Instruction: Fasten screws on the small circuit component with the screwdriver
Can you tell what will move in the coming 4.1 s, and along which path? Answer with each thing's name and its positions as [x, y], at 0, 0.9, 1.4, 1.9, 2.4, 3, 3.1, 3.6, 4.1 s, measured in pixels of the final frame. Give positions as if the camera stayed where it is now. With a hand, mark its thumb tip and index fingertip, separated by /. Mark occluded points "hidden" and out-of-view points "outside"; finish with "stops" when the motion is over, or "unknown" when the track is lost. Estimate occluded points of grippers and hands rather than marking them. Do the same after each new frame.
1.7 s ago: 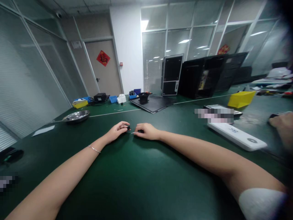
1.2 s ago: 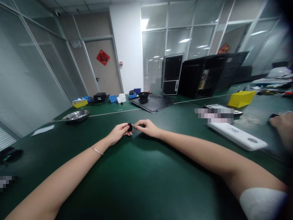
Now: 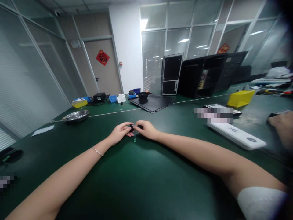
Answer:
small black-handled screwdriver: [139, 126] [138, 135] [139, 124] [138, 124] [139, 124] [139, 125] stops
right hand: [134, 127]/[134, 131] [134, 141]/[134, 141] [133, 127]/[133, 127] [132, 128]/[134, 128] [132, 127]/[134, 128] [132, 128]/[133, 130] [132, 129]/[133, 130] [135, 124]/[134, 127] [134, 126]/[136, 131]

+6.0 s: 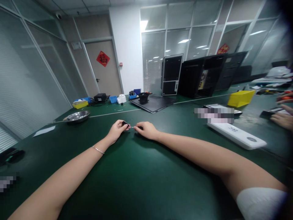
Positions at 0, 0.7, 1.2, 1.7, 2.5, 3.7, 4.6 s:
small black circuit component: [125, 124] [126, 125] [129, 126] [130, 128] stops
left hand: [129, 125]/[126, 124] [127, 123]/[129, 122] [130, 127]/[132, 124] [130, 129]/[132, 128] [131, 130]/[133, 125] stops

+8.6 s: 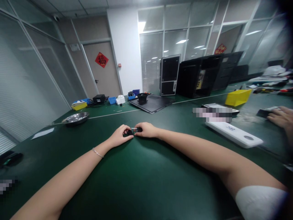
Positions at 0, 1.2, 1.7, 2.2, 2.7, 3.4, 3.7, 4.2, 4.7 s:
left hand: [133, 136]/[131, 132] [134, 137]/[129, 129] [133, 137]/[129, 129] [132, 131]/[130, 129] [132, 131]/[130, 128] [131, 130]/[132, 125] stops
right hand: [135, 135]/[134, 132] [132, 132]/[131, 129] [132, 133]/[130, 129] [132, 133]/[131, 130] [133, 130]/[132, 125] [133, 126]/[134, 130] stops

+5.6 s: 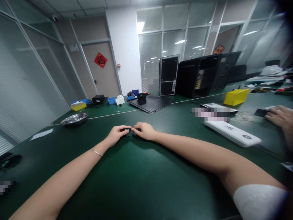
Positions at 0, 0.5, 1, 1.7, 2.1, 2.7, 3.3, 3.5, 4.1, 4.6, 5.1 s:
left hand: [130, 131]/[132, 128] [130, 131]/[132, 127] [129, 128]/[130, 123] [129, 127]/[128, 125] [130, 130]/[129, 126] [130, 130]/[130, 126] [130, 130]/[127, 124] [130, 131]/[128, 126] [135, 136]/[133, 128] [130, 132]/[130, 125] [130, 130]/[128, 124]

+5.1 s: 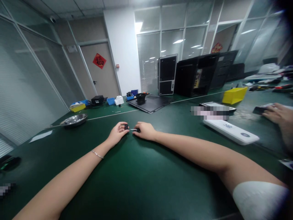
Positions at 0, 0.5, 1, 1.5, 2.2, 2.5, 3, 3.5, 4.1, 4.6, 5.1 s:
left hand: [129, 130]/[127, 124] [130, 131]/[127, 124] [133, 134]/[130, 128] [133, 135]/[129, 128] [131, 131]/[131, 127] [131, 131]/[131, 129] [129, 127]/[131, 127] [129, 127]/[130, 128] [129, 129]/[130, 124] [129, 129]/[131, 126] [129, 130]/[131, 127]
right hand: [133, 133]/[135, 131] [132, 133]/[132, 130] [131, 131]/[129, 127] [130, 132]/[128, 129] [129, 132]/[128, 128] [130, 128]/[130, 125] [131, 126]/[131, 128] stops

